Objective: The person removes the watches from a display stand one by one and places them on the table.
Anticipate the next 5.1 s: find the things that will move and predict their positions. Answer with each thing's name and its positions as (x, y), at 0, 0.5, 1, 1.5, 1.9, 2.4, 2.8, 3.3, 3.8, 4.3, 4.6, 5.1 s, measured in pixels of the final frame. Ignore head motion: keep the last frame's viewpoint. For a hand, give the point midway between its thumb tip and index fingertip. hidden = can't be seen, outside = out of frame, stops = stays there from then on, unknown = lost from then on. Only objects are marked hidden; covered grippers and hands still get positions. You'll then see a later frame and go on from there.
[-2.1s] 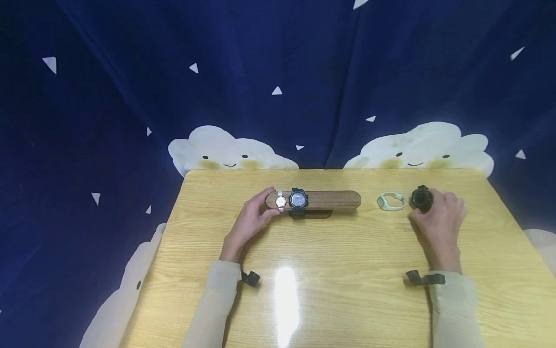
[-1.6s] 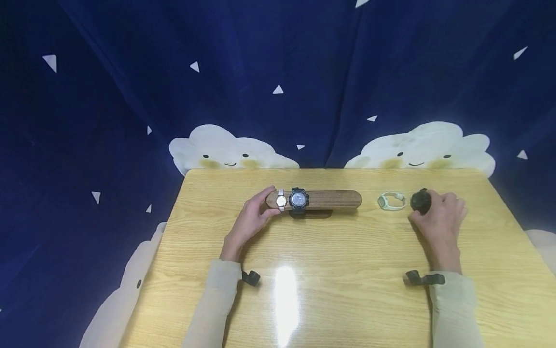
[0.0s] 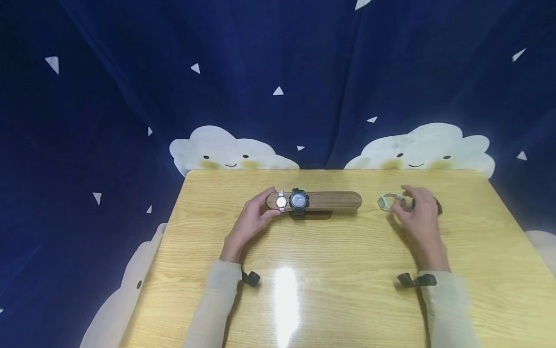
right hand: (402, 195) (387, 195) (374, 196) (360, 200) (354, 201) stops

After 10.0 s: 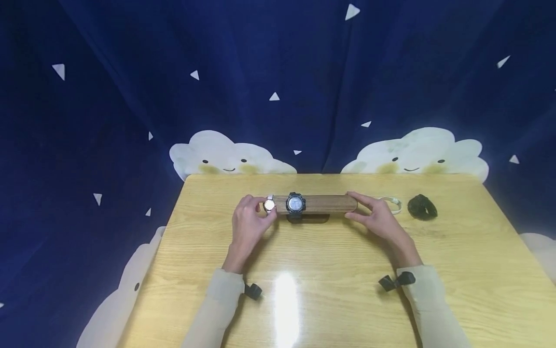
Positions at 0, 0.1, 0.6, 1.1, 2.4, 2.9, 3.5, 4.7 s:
small silver watch with white dial: (269, 205) (269, 204) (266, 204) (257, 201) (244, 200) (242, 202) (242, 203) (245, 206)
left hand: (273, 205) (272, 205) (269, 205) (261, 201) (247, 200) (244, 201) (245, 203) (249, 206)

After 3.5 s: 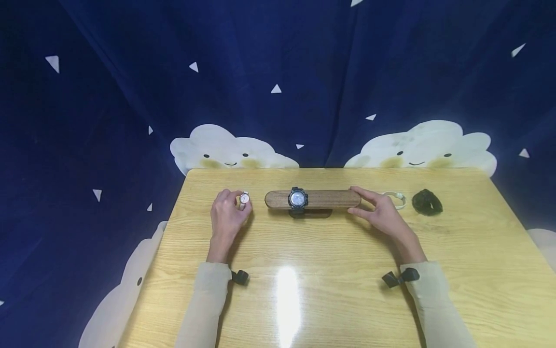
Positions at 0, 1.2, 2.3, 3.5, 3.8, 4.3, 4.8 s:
left hand: (247, 198) (251, 202) (251, 205) (267, 193) (274, 195) (277, 195) (287, 201)

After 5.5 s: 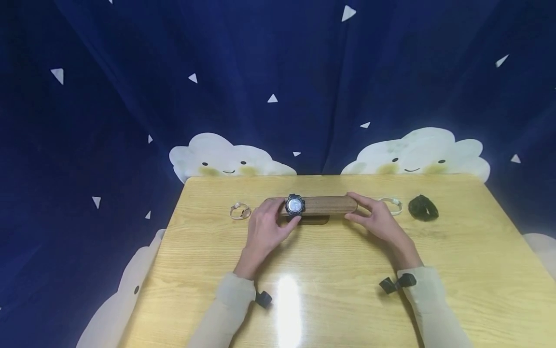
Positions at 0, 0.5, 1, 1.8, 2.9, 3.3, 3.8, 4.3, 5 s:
black digital sports watch with gray display: (295, 205) (295, 205) (295, 205) (291, 206) (281, 206) (277, 206) (273, 206) (270, 207) (264, 206)
left hand: (295, 208) (297, 208) (297, 208) (294, 207) (284, 208) (280, 208) (276, 208) (272, 209) (267, 208)

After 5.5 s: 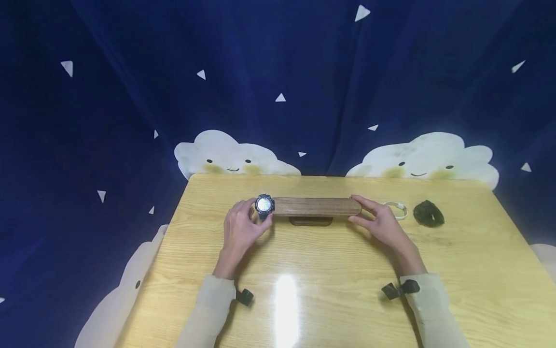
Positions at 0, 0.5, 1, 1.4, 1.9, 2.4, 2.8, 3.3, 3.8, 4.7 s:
black digital sports watch with gray display: (264, 205) (259, 204) (248, 200) (241, 199) (234, 198) (226, 198) (220, 199) (214, 201) stops
left hand: (267, 207) (261, 205) (251, 202) (244, 201) (237, 200) (228, 199) (222, 200) (216, 202) stops

